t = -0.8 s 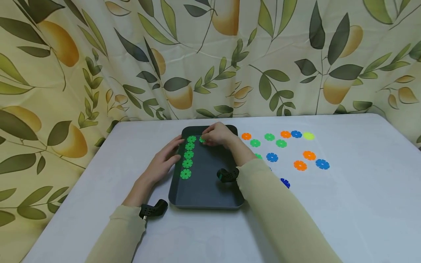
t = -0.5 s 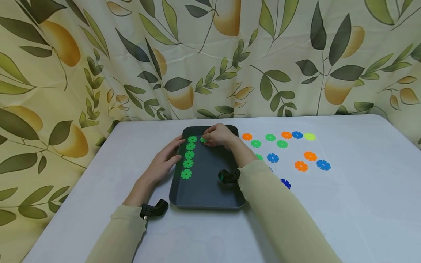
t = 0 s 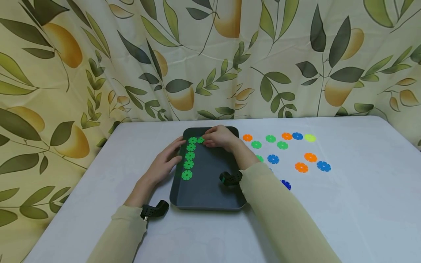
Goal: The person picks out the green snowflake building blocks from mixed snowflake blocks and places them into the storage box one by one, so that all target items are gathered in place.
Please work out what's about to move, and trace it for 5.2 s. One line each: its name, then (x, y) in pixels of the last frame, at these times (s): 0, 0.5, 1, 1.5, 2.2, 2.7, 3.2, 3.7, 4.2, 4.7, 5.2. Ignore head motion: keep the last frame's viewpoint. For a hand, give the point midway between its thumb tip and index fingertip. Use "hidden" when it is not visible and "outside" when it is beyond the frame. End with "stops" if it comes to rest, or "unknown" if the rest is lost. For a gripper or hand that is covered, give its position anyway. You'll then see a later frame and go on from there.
right hand: (211, 135) (215, 134) (218, 132) (236, 129) (258, 138) (259, 143) (261, 149) (261, 151) (262, 154) (262, 158) (263, 160)

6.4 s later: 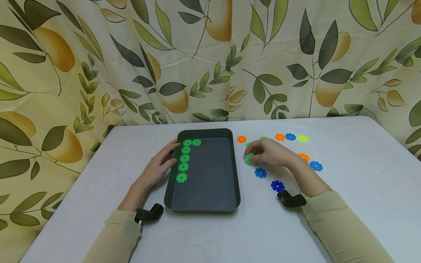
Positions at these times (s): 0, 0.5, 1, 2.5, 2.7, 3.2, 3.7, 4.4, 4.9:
green snowflake block: (250, 159) (250, 156) (252, 150) (214, 140) (209, 141) (200, 143) (196, 147) stops
right hand: (255, 158) (256, 154) (256, 147) (219, 137) (215, 138) (207, 140) (203, 144) stops

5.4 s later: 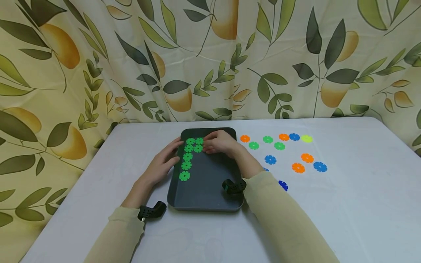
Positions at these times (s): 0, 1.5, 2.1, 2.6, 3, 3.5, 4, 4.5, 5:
right hand: (211, 142) (255, 132) (269, 135) (275, 134) (279, 134) (283, 134) (287, 135) (285, 139) (285, 143)

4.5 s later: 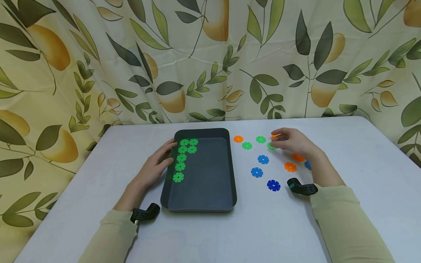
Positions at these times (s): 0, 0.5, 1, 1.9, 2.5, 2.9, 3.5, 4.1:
green snowflake block: (272, 146) (272, 146) (271, 146) (270, 145) (269, 141) (267, 139) (257, 138) (238, 135)
right hand: (277, 139) (277, 142) (277, 144) (274, 146) (273, 143) (272, 138) (261, 137) (242, 134)

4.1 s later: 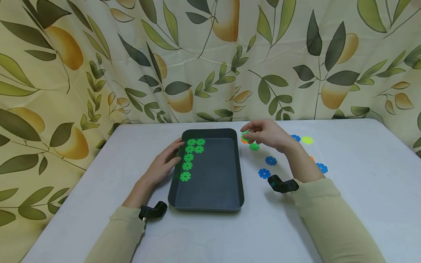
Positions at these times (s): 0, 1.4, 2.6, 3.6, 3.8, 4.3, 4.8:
green snowflake block: (246, 136) (200, 153) (198, 158) stops
right hand: (250, 134) (205, 151) (208, 152) (229, 137) (241, 134) (258, 135) (262, 135)

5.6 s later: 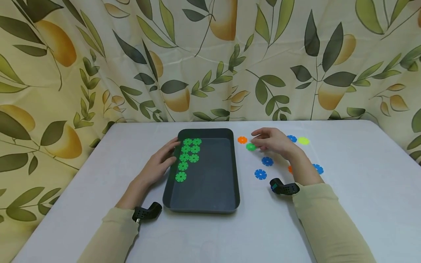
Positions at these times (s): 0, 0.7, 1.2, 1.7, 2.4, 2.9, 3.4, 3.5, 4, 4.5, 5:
green snowflake block: (251, 147) (251, 147) (251, 147) (250, 146) (248, 146) (246, 145) (245, 141) (244, 141) (236, 140) (222, 146) (205, 148)
right hand: (259, 138) (258, 140) (258, 143) (257, 144) (255, 146) (253, 145) (251, 140) (250, 139) (242, 138) (228, 144) (212, 146)

